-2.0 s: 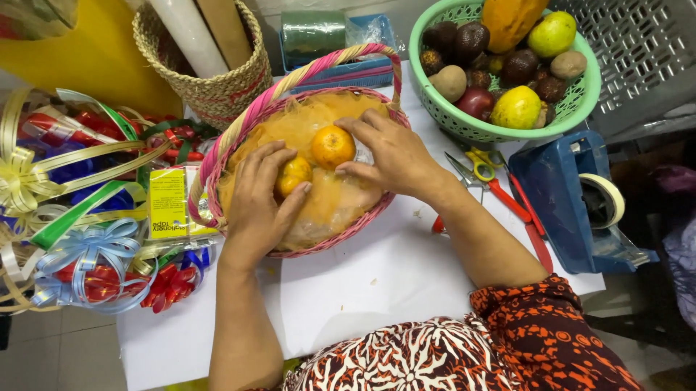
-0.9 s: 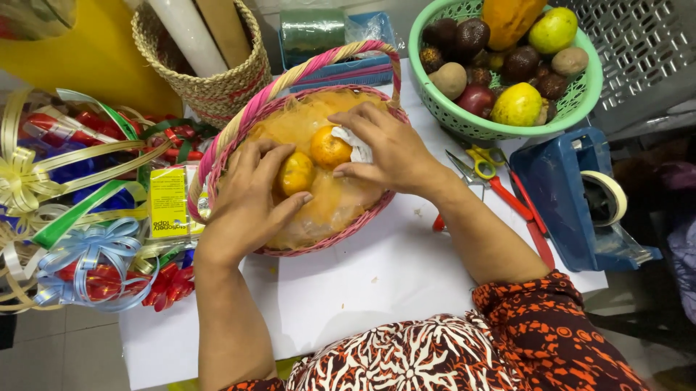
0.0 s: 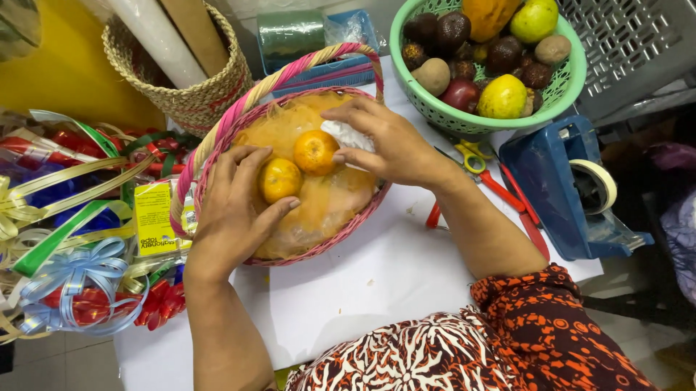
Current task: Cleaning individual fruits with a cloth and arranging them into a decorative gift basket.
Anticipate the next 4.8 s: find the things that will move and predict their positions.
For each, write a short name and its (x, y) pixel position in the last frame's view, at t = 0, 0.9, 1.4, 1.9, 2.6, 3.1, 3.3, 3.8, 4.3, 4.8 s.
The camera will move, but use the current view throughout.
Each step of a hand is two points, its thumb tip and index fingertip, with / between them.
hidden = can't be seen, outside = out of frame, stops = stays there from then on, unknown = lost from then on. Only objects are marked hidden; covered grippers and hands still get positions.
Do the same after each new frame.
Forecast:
white wiping cloth: (348, 139) (333, 162) (352, 165) (429, 144) hidden hidden hidden hidden hidden hidden
left hand: (297, 203)/(270, 149) (335, 190)/(320, 154) (345, 194)/(325, 158) (432, 260)/(433, 238) (415, 239)/(418, 224) (414, 238)/(417, 227) (413, 237)/(416, 224) (412, 235)/(416, 219) (412, 235)/(414, 220) (417, 241)/(419, 228)
right hand: (333, 157)/(324, 113) (333, 159)/(315, 129) (349, 164)/(335, 140) (430, 142)/(413, 127) (362, 363)/(355, 351) (395, 348)/(346, 344) (401, 348)/(351, 341) (403, 351)/(350, 347) (409, 349)/(359, 343) (413, 343)/(365, 335)

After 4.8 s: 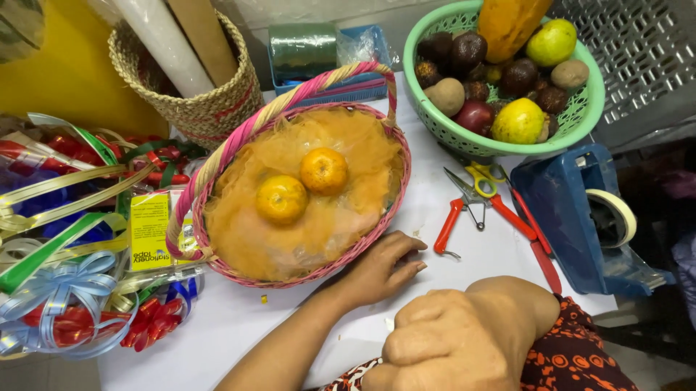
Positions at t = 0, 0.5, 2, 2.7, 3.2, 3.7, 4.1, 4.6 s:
white wiping cloth: hidden (355, 162) (347, 165) (350, 164) (489, 117) (618, 71) (536, 106) (580, 82)
yellow-green guava: (519, 122) (519, 122) (519, 122) (519, 122) (519, 122) (519, 122) (516, 122) (535, 97)
left hand: (423, 266)/(426, 252) (378, 248)/(380, 225) (314, 208)/(275, 174) (308, 207)/(273, 168) (372, 232)/(358, 193) (417, 275)/(420, 247) (412, 269)/(414, 245) (411, 273)/(415, 247)
right hand: outside/(372, 380) (335, 181)/(337, 134) (328, 193)/(327, 144) (336, 187)/(331, 136) (463, 116)/(455, 95) (619, 43)/(615, 36) (498, 128)/(533, 86) (531, 103)/(555, 60)

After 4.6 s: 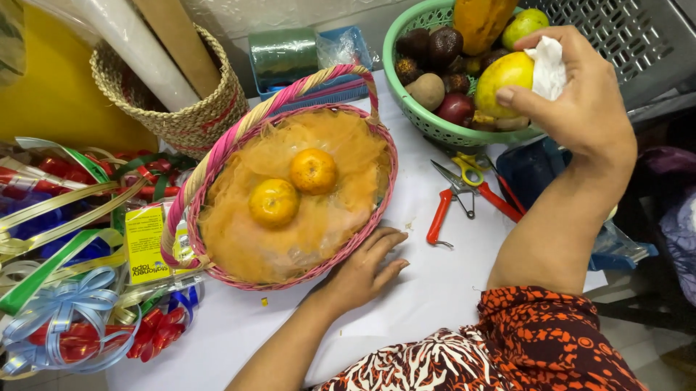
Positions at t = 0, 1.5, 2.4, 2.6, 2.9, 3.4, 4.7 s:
white wiping cloth: (547, 67) hidden (384, 250) (379, 273) (395, 243) stops
yellow-green guava: (507, 85) hidden (394, 256) (398, 254) (404, 252) (399, 249) (395, 250)
left hand: (403, 263)/(406, 239) (389, 260)/(394, 217) (404, 270)/(414, 245) (401, 263)/(411, 233) (405, 278)/(406, 229) (398, 268)/(396, 214) (383, 270)/(402, 226)
right hand: (503, 91)/(522, 49) (382, 265)/(373, 254) (385, 245)/(374, 244) (379, 270)/(373, 265) (396, 229)/(376, 236) (395, 238)/(380, 238) (400, 240)/(378, 229)

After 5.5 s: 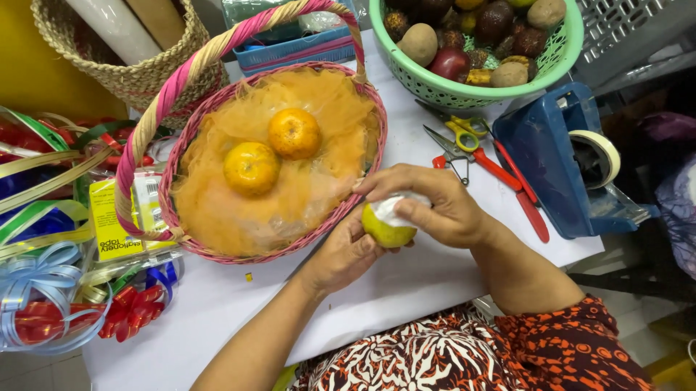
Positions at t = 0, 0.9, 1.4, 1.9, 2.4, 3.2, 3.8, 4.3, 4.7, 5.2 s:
white wiping cloth: (397, 207) (366, 255) (398, 217) (429, 138) (424, 166) stops
yellow-green guava: (389, 222) (387, 227) (386, 231) (394, 219) (387, 206) (381, 130) (335, 96) (335, 101) stops
left hand: (372, 240)/(395, 202) (364, 236)/(394, 231) (368, 242)/(398, 217) (389, 245)/(392, 189) (377, 224)/(394, 184) (401, 270)/(425, 221) (404, 270)/(425, 225) stops
right hand: (396, 204)/(369, 198) (364, 265)/(350, 244) (398, 226)/(369, 198) (422, 145)/(423, 119) (413, 243)/(389, 174) (386, 162)/(383, 98) (352, 111)/(325, 66) (350, 125)/(319, 70) (351, 127)/(315, 76) (352, 127)/(320, 69)

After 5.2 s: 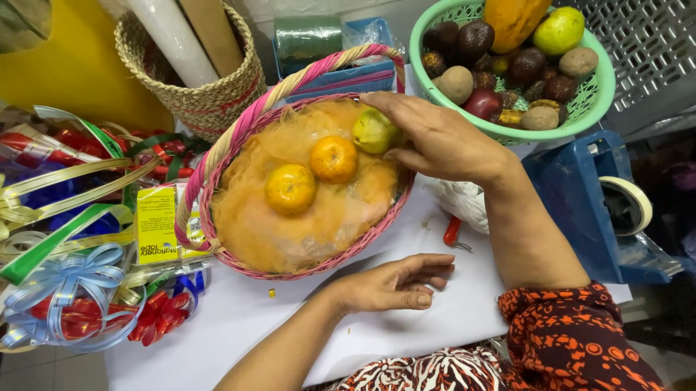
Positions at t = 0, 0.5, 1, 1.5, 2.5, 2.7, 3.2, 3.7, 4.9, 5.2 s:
right hand: (387, 155)/(364, 100) (381, 155)/(359, 107) (386, 156)/(360, 104) (387, 153)/(367, 108) (380, 154)/(362, 108) (386, 166)/(362, 115) (386, 154)/(363, 107) stops

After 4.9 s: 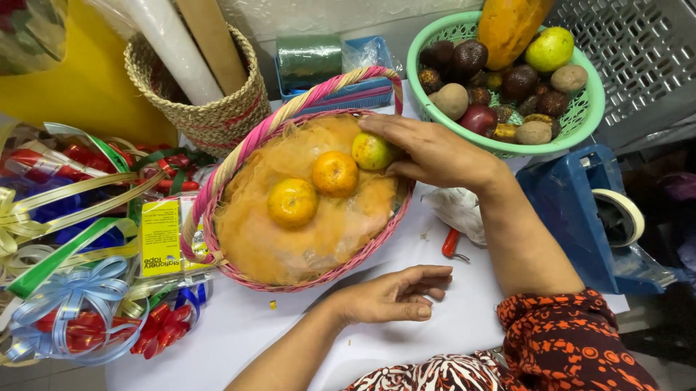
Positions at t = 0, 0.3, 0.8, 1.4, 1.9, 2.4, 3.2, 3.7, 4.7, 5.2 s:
white wiping cloth: (457, 212) (457, 212) (457, 212) (457, 212) (457, 212) (457, 212) (445, 205) (446, 183) (562, 42) (541, 55)
left hand: (427, 314)/(448, 271) (426, 314)/(447, 272) (427, 313)/(448, 272) (427, 314)/(447, 272) (425, 322)/(448, 275) outside/(462, 336) outside/(468, 361) (441, 364)/(466, 304) (412, 288)/(440, 260) (416, 292)/(444, 261)
right hand: (390, 170)/(362, 124) (393, 168)/(365, 121) (392, 167)/(366, 128) (392, 169)/(366, 124) (406, 159)/(387, 116) (530, 62)/(538, 34) (452, 232)/(445, 189) (463, 197)/(453, 181) (581, 30)/(594, 9) (528, 58)/(570, 21)

